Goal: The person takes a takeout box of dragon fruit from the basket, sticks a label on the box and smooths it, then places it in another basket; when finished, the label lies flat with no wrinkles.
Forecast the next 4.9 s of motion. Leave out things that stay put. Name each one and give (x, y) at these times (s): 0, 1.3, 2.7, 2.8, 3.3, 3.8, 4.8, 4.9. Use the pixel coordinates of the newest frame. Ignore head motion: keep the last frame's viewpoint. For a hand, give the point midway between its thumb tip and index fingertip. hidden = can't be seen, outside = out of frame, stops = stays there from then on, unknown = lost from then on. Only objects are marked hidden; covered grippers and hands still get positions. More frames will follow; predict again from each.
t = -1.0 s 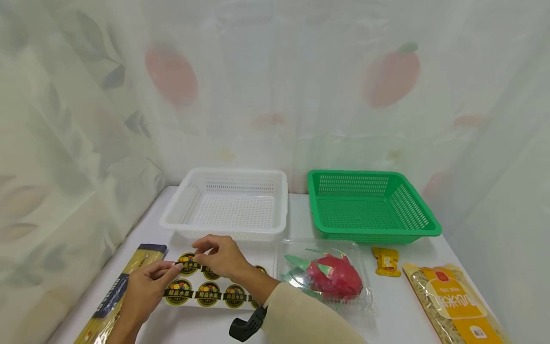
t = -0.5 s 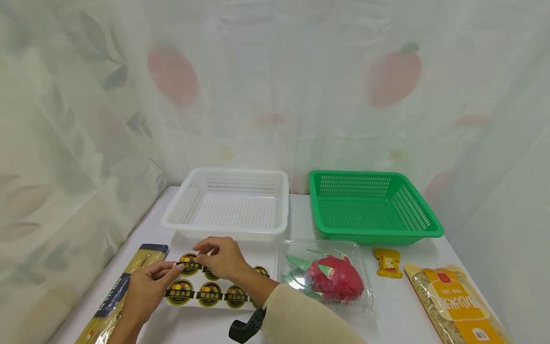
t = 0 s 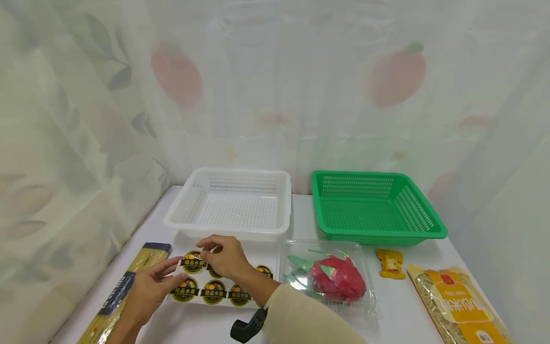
round black and gold label: (193, 262) (204, 260) (219, 258) (220, 259) (228, 261) (236, 260) (254, 257) (257, 257)
left hand: (178, 267) (172, 267) (172, 263) (173, 260) (192, 253) (219, 250) (243, 254) (245, 254)
right hand: (191, 252) (200, 248) (215, 246) (216, 246) (225, 249) (232, 249) (253, 251) (256, 251)

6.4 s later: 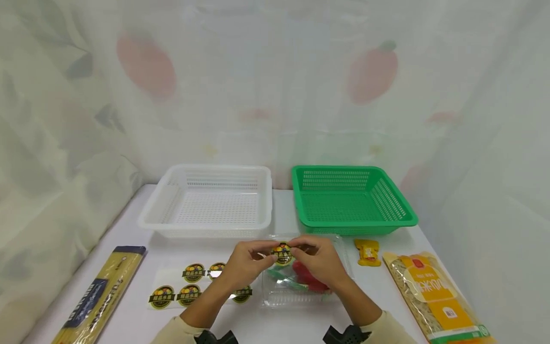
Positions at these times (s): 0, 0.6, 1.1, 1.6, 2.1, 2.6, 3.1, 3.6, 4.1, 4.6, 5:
round black and gold label: (283, 254) (296, 255) (302, 257) stops
left hand: (273, 252) (286, 252) (293, 255) (296, 257) (295, 258) (295, 260) (295, 262) (294, 262) (295, 261) (291, 263) (296, 259)
right hand: (283, 250) (296, 251) (301, 253) (305, 254) (302, 253) (303, 254) (300, 256) (300, 258) (300, 252) (308, 247) (309, 246)

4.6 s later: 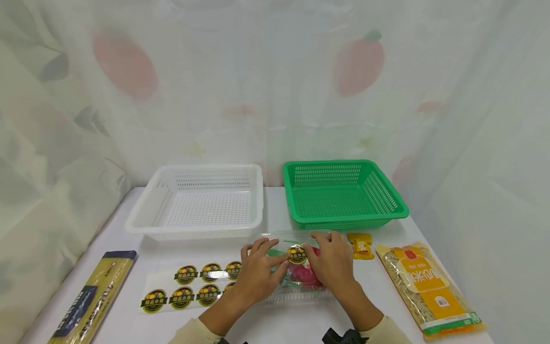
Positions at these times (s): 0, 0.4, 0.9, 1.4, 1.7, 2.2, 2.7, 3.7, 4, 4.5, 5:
left hand: (283, 261) (289, 256) (284, 254) (278, 253) (273, 250) (261, 245) (242, 240) (208, 233) (196, 231) (172, 227) (152, 223)
right hand: (301, 243) (302, 242) (302, 245) (310, 244) (313, 247) (320, 255) (323, 263) (326, 261) stops

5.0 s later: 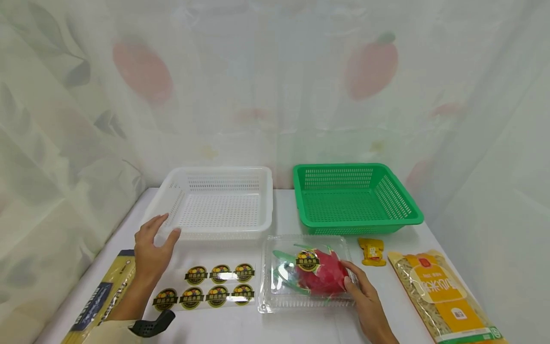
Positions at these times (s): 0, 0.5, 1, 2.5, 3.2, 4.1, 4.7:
round black and gold label: (308, 261) (308, 261) (308, 261) (308, 261) (310, 259) (315, 232) (303, 194)
clear takeout box of dragon fruit: (308, 274) (308, 274) (308, 274) (310, 274) (311, 272) (315, 247) (305, 210)
left hand: (164, 223) (152, 221) (150, 219) (155, 219) stops
right hand: (338, 269) (338, 269) (338, 269) (341, 269) (344, 270) (357, 244) (345, 207)

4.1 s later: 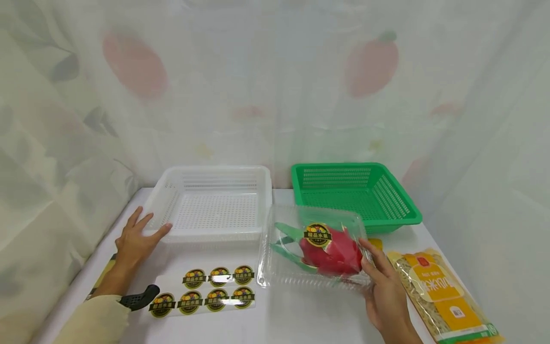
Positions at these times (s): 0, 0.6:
round black and gold label: (317, 235) (306, 197)
clear takeout box of dragon fruit: (316, 249) (306, 212)
right hand: (358, 245) (345, 208)

